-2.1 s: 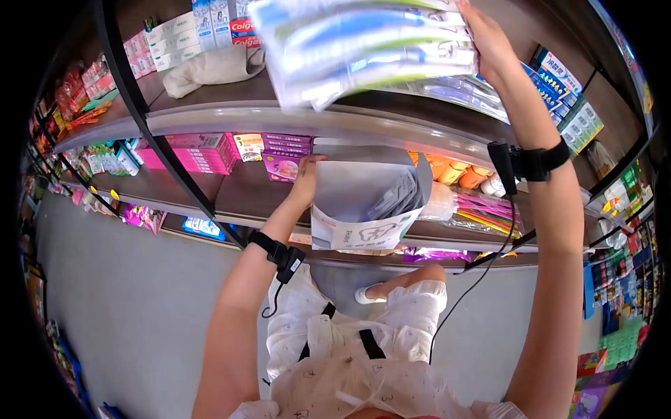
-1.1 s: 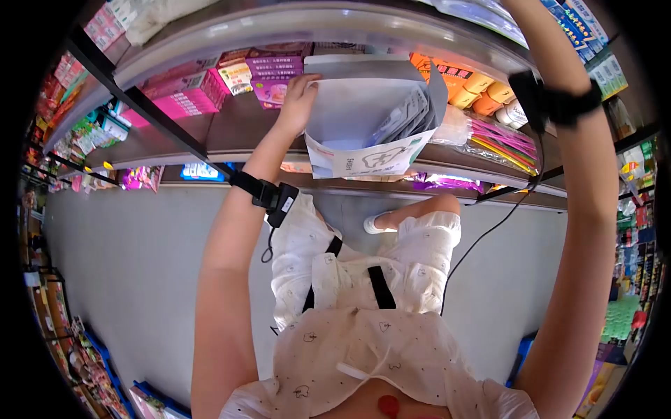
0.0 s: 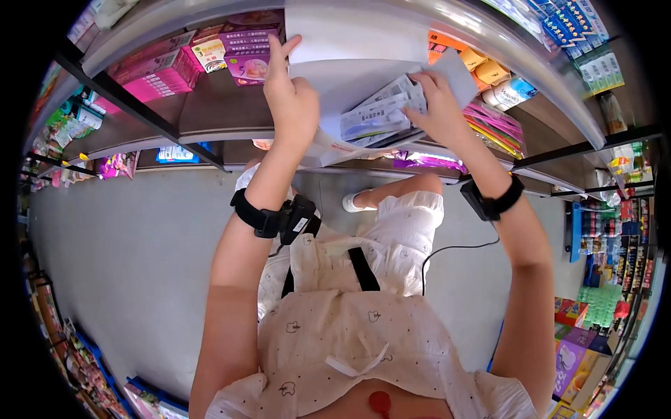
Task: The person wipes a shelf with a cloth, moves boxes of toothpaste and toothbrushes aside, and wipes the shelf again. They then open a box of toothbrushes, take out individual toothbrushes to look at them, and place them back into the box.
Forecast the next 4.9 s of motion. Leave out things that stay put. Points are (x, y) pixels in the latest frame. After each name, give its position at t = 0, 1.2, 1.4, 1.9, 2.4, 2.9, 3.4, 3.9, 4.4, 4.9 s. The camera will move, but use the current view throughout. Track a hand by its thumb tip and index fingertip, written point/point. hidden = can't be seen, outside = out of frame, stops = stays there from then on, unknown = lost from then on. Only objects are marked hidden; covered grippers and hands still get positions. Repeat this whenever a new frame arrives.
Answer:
white cardboard toothbrush box: (362, 89) (343, 70) (335, 67) (349, 68) (374, 90) (358, 92) (373, 89) (361, 81) (360, 88) (332, 99)
small bunch of packaged toothbrushes: (384, 113) (356, 81) (353, 78) (381, 82) (475, 129) (547, 189) (620, 96) (572, 59) (584, 68) (584, 68)
left hand: (298, 78)/(279, 30) (316, 79)/(314, 25) (311, 81)/(310, 28) (318, 80)/(318, 31) (323, 86)/(336, 31) (294, 109)/(291, 55) (305, 107)/(298, 53) (297, 90)/(284, 37) (301, 48)/(303, 52) (297, 135)/(305, 124)
right hand: (406, 108)/(412, 74) (362, 64)/(391, 39) (357, 61)/(381, 37) (408, 63)/(426, 44) (510, 149)/(513, 141) (553, 232)/(550, 218) (623, 123)/(624, 122) (596, 91)/(600, 115) (590, 139)/(593, 144) (403, 164)/(383, 168)

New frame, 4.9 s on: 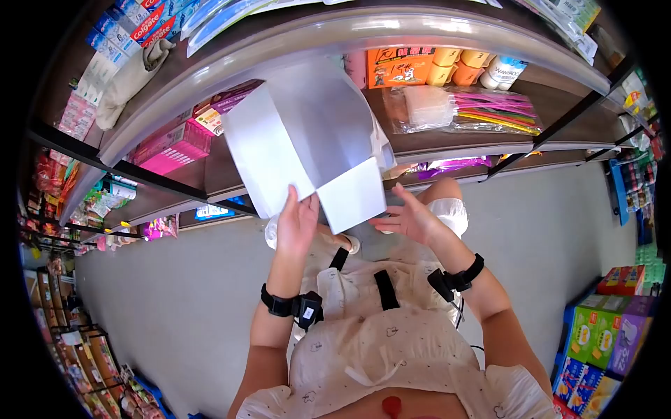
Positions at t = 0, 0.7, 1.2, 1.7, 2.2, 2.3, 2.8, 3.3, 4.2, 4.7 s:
white cardboard toothbrush box: (312, 141) (307, 165) (329, 157) (340, 154) (338, 137) (345, 135) (351, 130) (355, 132) (356, 132) (363, 113)
packaged toothbrush: hidden hidden hidden hidden hidden hidden outside outside (323, 154) (341, 139)
left hand: (289, 183)/(298, 170) (328, 233)/(332, 222) (378, 222)/(382, 216) (295, 227)/(283, 227) (285, 182)/(288, 182) (285, 180)/(290, 185) (286, 173)/(291, 176) (291, 172)/(294, 178) (297, 180)/(299, 185) (292, 184)/(294, 183)
right hand: (399, 182)/(388, 189) (378, 172)/(355, 177) (378, 133)/(361, 138) (366, 123)/(353, 116) (437, 117)/(436, 108) (480, 122)/(466, 115) (562, 32)/(571, 19) (573, 30)/(587, 20) (324, 165)/(335, 153) (334, 173)/(335, 153)

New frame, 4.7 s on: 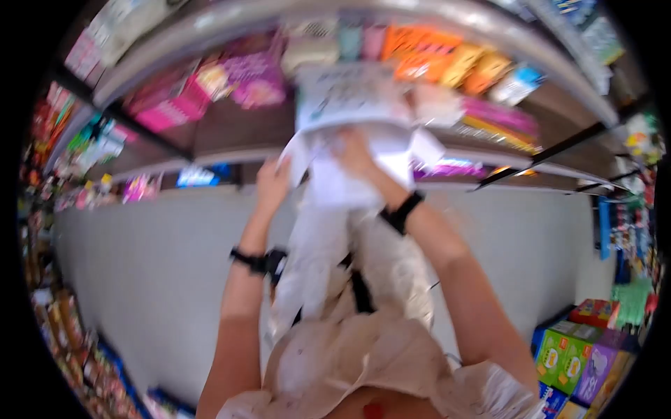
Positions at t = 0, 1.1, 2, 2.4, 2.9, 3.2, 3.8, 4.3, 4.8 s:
white cardboard toothbrush box: (351, 117) (329, 141) stops
packaged toothbrush: (327, 138) hidden (299, 174) stops
pink packaged toothbrush: hidden (390, 200) (338, 180) (325, 175) (321, 173) (320, 172) (317, 170) stops
green packaged toothbrush: hidden hidden hidden hidden hidden hidden (533, 34) (427, 201) (366, 200)
left hand: (272, 177)/(273, 176) (264, 183)/(261, 181) (306, 202)/(304, 181) (304, 207)/(304, 185) (314, 203)/(307, 181) (317, 204)/(308, 177) (319, 203)/(318, 176) (323, 208)/(317, 196) (326, 197)/(323, 183)
right hand: (316, 171)/(319, 152) (429, 210)/(428, 208) (348, 207)/(343, 177) (328, 187)/(327, 165) (319, 184)/(320, 162) (336, 195)/(338, 167) (558, 61)/(559, 61) (483, 215)/(480, 223) (390, 210)/(388, 215)

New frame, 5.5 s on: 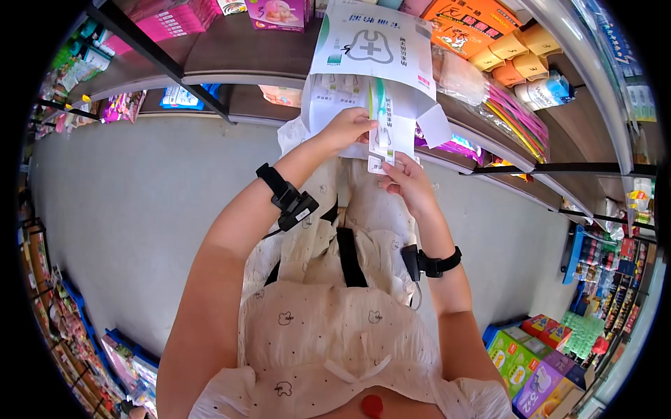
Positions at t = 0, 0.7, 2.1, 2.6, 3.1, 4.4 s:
green packaged toothbrush: (381, 120) (375, 96) hidden hidden hidden hidden
blue packaged toothbrush: hidden hidden (630, 82) hidden (410, 195) (391, 107)
left hand: (378, 121)/(378, 122) (352, 98)/(360, 76) (361, 111)/(366, 87) (360, 109)/(366, 86) (364, 111)/(368, 82) (370, 119)/(379, 92)
right hand: (388, 158)/(385, 153) (381, 116)/(387, 99) unknown

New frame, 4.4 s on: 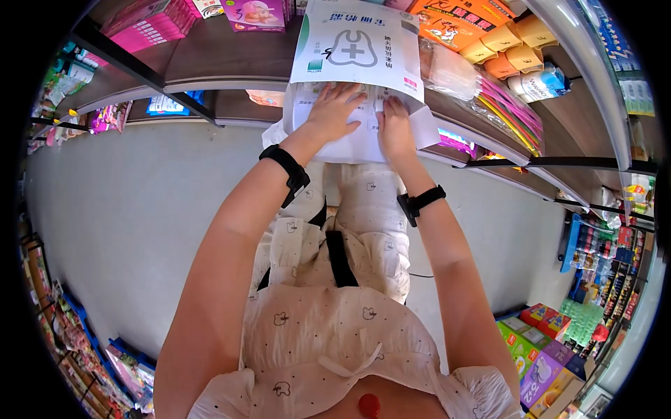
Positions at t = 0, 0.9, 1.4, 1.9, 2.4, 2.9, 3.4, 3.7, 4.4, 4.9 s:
green packaged toothbrush: (607, 75) (607, 75) (607, 75) (607, 75) (609, 72) hidden (402, 166) (398, 129) (395, 111) (381, 138)
left hand: (356, 120)/(364, 92) (358, 119)/(363, 92) (356, 119)/(363, 92) (353, 118)/(361, 90) (366, 120)/(380, 97) (360, 116)/(377, 94) (367, 109)/(386, 88) (366, 108)/(383, 87) (367, 109)/(385, 85) (354, 126)/(345, 80)
right hand: (381, 111)/(385, 98) (374, 135)/(379, 118) (367, 130)/(378, 113) (368, 123)/(376, 101) (633, 113)/(637, 106) (654, 155)/(647, 141) (425, 197)/(414, 199) (417, 145)/(403, 146) (395, 134)/(402, 126) (407, 186)/(406, 167)

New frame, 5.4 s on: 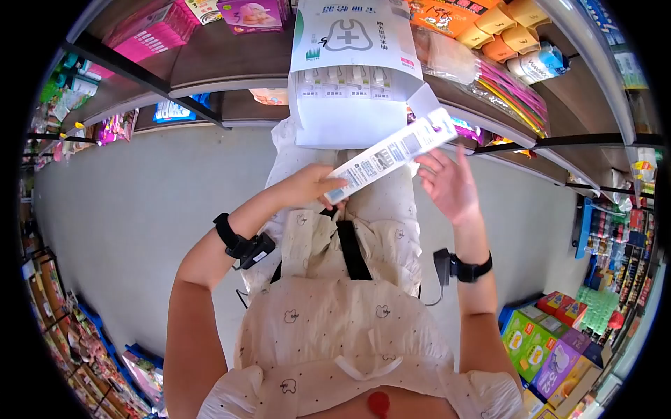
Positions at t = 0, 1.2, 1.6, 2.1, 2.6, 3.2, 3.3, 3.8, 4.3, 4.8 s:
green packaged toothbrush: (390, 155) (319, 89) (319, 80) hidden hidden (321, 81) stops
packaged toothbrush: hidden hidden hidden hidden (602, 45) hidden hidden (381, 169) (339, 184) (337, 155)
left hand: (345, 180)/(348, 182) (320, 147)/(324, 136) (327, 149)/(333, 139) (355, 107)/(356, 88) unknown
right hand: (447, 149)/(425, 146) (325, 98)/(324, 100) (331, 87)/(330, 87) (389, 116)/(390, 111) unknown

